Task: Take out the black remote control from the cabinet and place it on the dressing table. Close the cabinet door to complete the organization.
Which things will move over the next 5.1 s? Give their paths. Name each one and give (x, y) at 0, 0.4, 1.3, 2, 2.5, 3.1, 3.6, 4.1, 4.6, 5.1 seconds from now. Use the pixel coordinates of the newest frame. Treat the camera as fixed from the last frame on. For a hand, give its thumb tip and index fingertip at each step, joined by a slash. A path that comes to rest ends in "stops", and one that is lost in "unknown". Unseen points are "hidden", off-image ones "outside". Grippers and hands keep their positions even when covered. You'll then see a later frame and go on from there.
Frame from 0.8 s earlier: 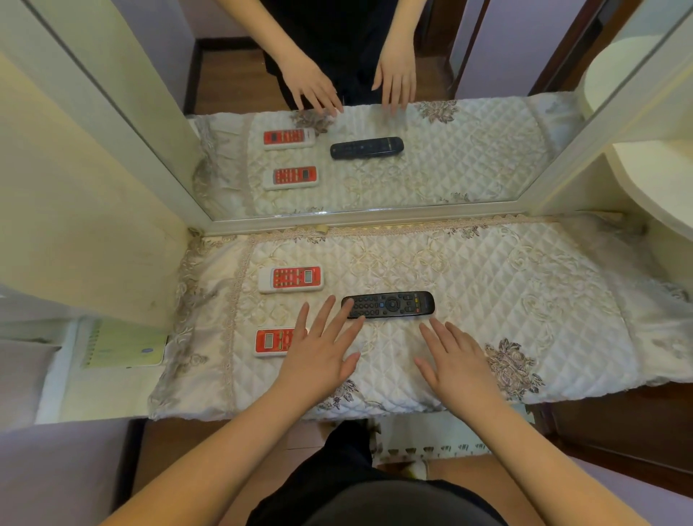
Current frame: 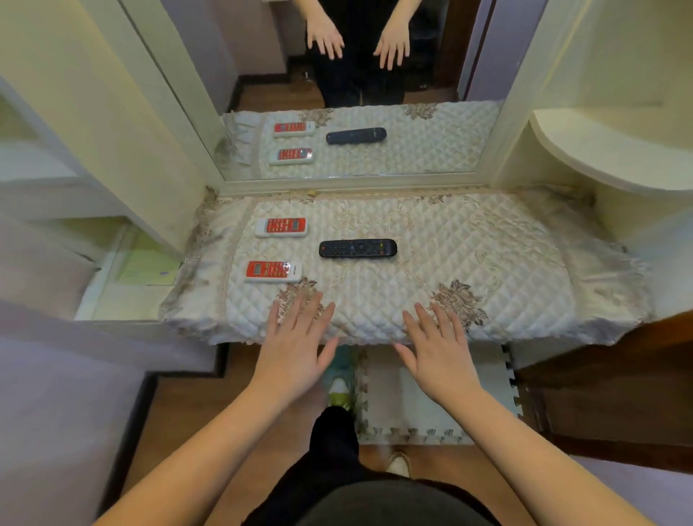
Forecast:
left hand: (334, 338)/(328, 305) (299, 395)/(286, 358) outside outside outside unknown
right hand: (400, 336)/(414, 327) (373, 380)/(384, 347) outside outside outside unknown

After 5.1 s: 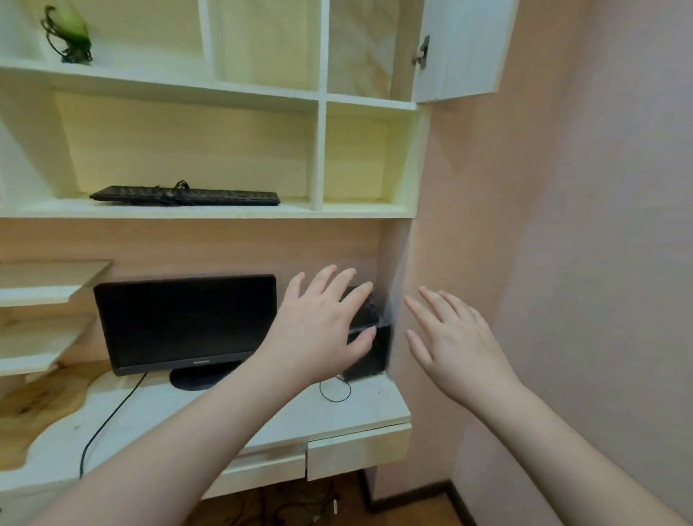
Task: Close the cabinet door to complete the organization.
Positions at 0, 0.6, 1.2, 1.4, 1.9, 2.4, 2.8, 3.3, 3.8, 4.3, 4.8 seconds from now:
cream cabinet door with a metal handle: (466, 41) (466, 41) (466, 41) (466, 41) (466, 41) outside outside outside outside outside outside
left hand: (373, 327)/(364, 286) (447, 201)/(440, 169) (396, 169)/(391, 148) (394, 161)/(392, 140) (445, 115)/(442, 94) (481, 75)/(479, 44) (426, 45)/(423, 33) (385, 51)/(363, 7) (363, 55)/(337, 9) (349, 61)/(348, 32) (347, 68)/(344, 37)
right hand: (410, 331)/(412, 303) (463, 211)/(460, 194) (414, 168)/(417, 153) (416, 156)/(422, 143) (469, 127)/(478, 117) (481, 103)/(489, 72) (417, 100)/(420, 55) (395, 88)/(391, 49) (386, 91)/(375, 49) (375, 89)/(369, 50) (369, 88)/(363, 56)

